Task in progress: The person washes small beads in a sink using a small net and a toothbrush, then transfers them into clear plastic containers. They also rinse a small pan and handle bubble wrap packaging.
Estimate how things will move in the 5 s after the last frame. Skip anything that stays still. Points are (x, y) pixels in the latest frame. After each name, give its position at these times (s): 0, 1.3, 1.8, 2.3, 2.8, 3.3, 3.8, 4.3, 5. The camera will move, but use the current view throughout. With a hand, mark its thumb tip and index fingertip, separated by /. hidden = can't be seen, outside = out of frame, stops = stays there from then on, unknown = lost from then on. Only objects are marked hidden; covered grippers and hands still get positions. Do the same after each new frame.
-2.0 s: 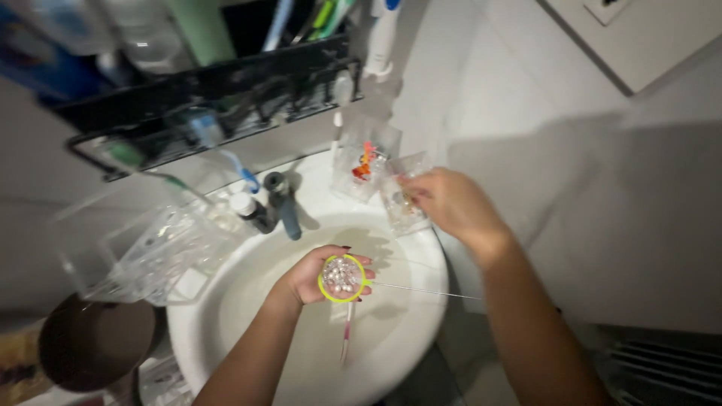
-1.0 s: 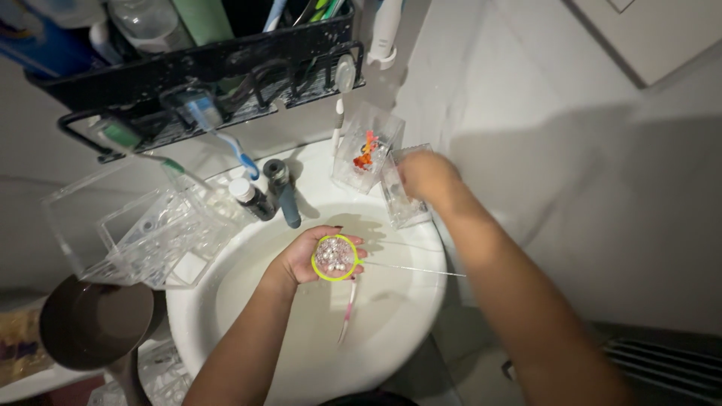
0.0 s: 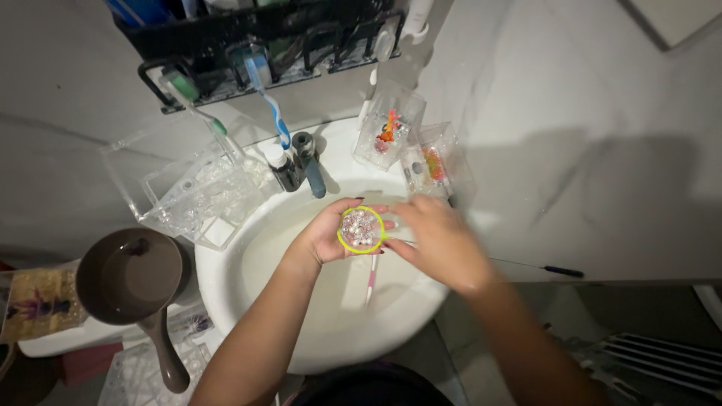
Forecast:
small yellow-rimmed net with wire handle: (362, 230) (464, 138) (457, 118) (454, 120) (411, 156) (369, 198) (387, 181) (376, 186) (354, 202)
bunch of clear and white beads: (361, 229) (462, 139) (450, 122) (432, 172) stops
left hand: (358, 199)/(387, 209) (423, 109)/(423, 100) (416, 122)/(415, 107) (411, 132)/(409, 115) (405, 160)/(406, 146) (364, 198)/(371, 193) (378, 173)/(397, 182) (365, 180)/(387, 187) (352, 192)/(366, 196)
right hand: (394, 249)/(394, 215) (513, 161)/(509, 165) (503, 149)/(496, 149) (500, 151)/(493, 141) (459, 224)/(449, 199) (416, 162)/(409, 156) (387, 194)/(388, 177) (370, 199)/(372, 186) (355, 202)/(358, 192)

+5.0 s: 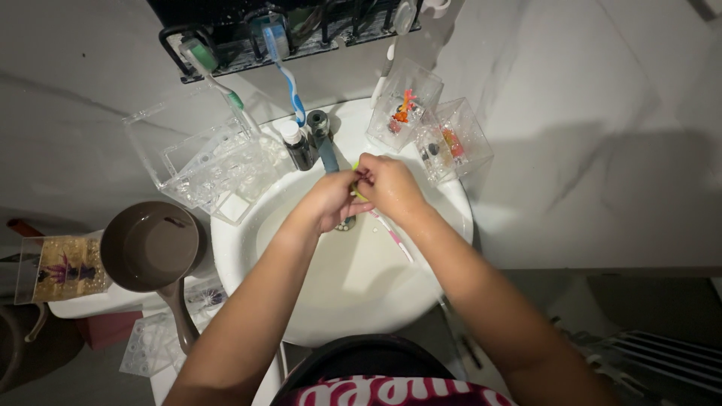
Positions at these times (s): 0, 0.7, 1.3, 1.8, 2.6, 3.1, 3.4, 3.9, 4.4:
small yellow-rimmed net with wire handle: (359, 185) (379, 182) (392, 174) (390, 172) (392, 176) (387, 174) (376, 177) (330, 245) (299, 257)
left hand: (358, 174)/(372, 179) (375, 179)/(390, 178) (379, 173)/(387, 171) (376, 171)/(386, 170) (378, 173)/(389, 173) (372, 173)/(383, 173) (363, 177)/(374, 175) (319, 254)/(329, 236) (288, 258)/(295, 246)
right hand: (360, 185)/(363, 174) (379, 182)/(378, 174) (445, 115)/(438, 105) (449, 136)/(449, 133) (445, 125)/(444, 123) (438, 126)/(439, 129) (439, 122)/(432, 111) (380, 208)/(371, 208) (334, 239)/(320, 204)

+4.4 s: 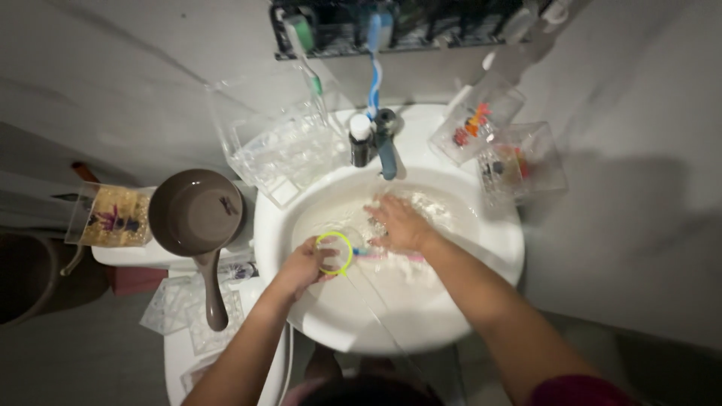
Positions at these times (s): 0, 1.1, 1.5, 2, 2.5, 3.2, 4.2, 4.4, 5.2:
small yellow-rimmed net with wire handle: (334, 253) (336, 243) (337, 237) (341, 238) (331, 226) (337, 238) (342, 239) (344, 237) (352, 235)
bunch of white pearl beads: hidden hidden hidden (386, 226) (364, 232) (336, 241) (339, 241) (341, 239) (350, 236)
left hand: (324, 252)/(332, 240) (325, 242)/(336, 230) (325, 238)/(340, 227) (330, 240)/(345, 224) (323, 235)/(336, 233) (324, 240)/(343, 226) (329, 240)/(347, 228) (332, 237)/(350, 226) (339, 231)/(355, 226)
right hand: (372, 243)/(365, 204) (370, 224)/(379, 225) (374, 222)/(383, 224) (377, 207)/(378, 218) (326, 237)/(322, 234) (401, 222)/(388, 201) (402, 220)/(394, 212) (399, 224)/(396, 221) (366, 226)/(348, 219)

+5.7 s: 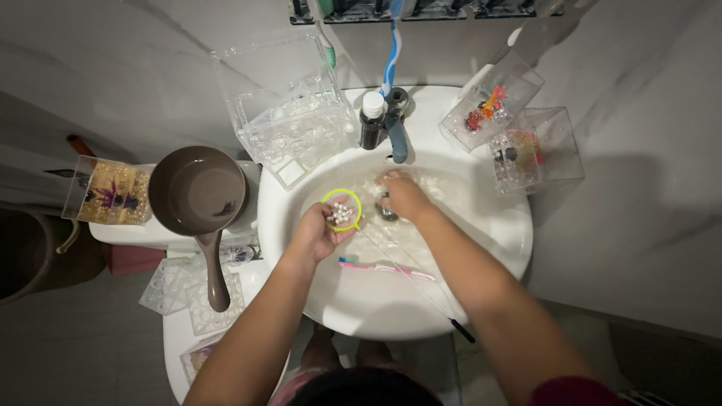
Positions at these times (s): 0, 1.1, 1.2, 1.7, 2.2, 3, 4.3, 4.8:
small yellow-rimmed net with wire handle: (341, 210) (337, 214) (336, 215) (331, 214) (334, 212) (336, 219) (342, 224) (324, 222)
bunch of white pearl beads: (340, 212) (336, 217) (335, 217) (330, 217) (334, 216) (335, 221) (342, 229) (324, 226)
left hand: (330, 209)/(350, 197) (325, 214)/(344, 202) (325, 214)/(343, 202) (319, 215)/(338, 202) (322, 214)/(340, 201) (324, 218)/(343, 207) (329, 223)/(346, 216) (312, 223)/(332, 208)
right hand: (382, 200)/(378, 185) (396, 209)/(394, 210) (391, 206)/(393, 207) (390, 213)/(390, 208) (410, 194)/(403, 196) (395, 202)/(389, 189) (367, 222)/(359, 210) (384, 228)/(391, 198)

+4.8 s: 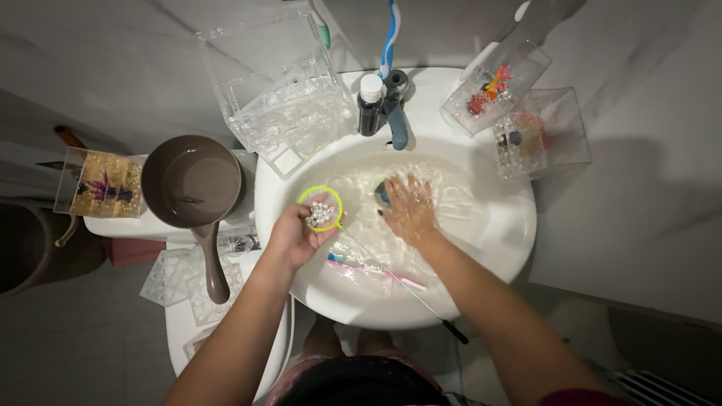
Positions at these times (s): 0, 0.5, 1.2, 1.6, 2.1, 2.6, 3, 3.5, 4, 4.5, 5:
small yellow-rimmed net with wire handle: (320, 210) (318, 204) (314, 202) (335, 190) (413, 159) (556, 79) (533, 26) (544, 11) (531, 30) (536, 14) (531, 23)
bunch of white pearl beads: (320, 213) (316, 208) (312, 206) (334, 199) (424, 173) (646, 90) (615, 21) (631, 2) (604, 27) (557, 98) (557, 98)
left hand: (307, 211)/(327, 194) (304, 208)/(324, 191) (300, 204)/(322, 188) (321, 189)/(341, 172) (396, 155)/(415, 139) (463, 107)/(464, 104) (449, 115)/(444, 105) stops
right hand: (383, 213)/(388, 181) (369, 210)/(380, 180) (372, 217)/(370, 182) (406, 201)/(403, 195) (465, 225)/(445, 209) (576, 161)/(555, 147) (537, 98)/(532, 89) (543, 87)/(537, 76) (529, 113)/(531, 91) (529, 97)/(535, 74) (526, 100)/(530, 75)

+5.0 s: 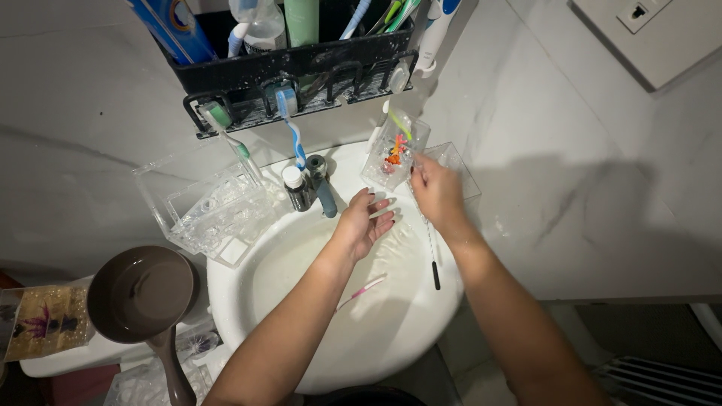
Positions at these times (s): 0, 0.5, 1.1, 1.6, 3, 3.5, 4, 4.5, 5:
small yellow-rimmed net with wire handle: (400, 124) (397, 128) (406, 126) (432, 141) (329, 286) (319, 285) (305, 279) (289, 290) (294, 287)
left hand: (370, 197)/(369, 188) (372, 197)/(370, 189) (375, 201)/(372, 191) (375, 206)/(381, 197) (316, 280)/(319, 261) (316, 274)/(313, 263) (294, 275)/(295, 264) (280, 286)/(279, 274) (305, 285)/(294, 259)
right hand: (416, 172)/(414, 155) (413, 170)/(413, 153) (425, 174)/(420, 161) (449, 197)/(438, 183) (415, 289)/(406, 270) (420, 277)/(413, 259) (387, 280)/(380, 262) (367, 281)/(354, 280) (430, 223)/(447, 202)

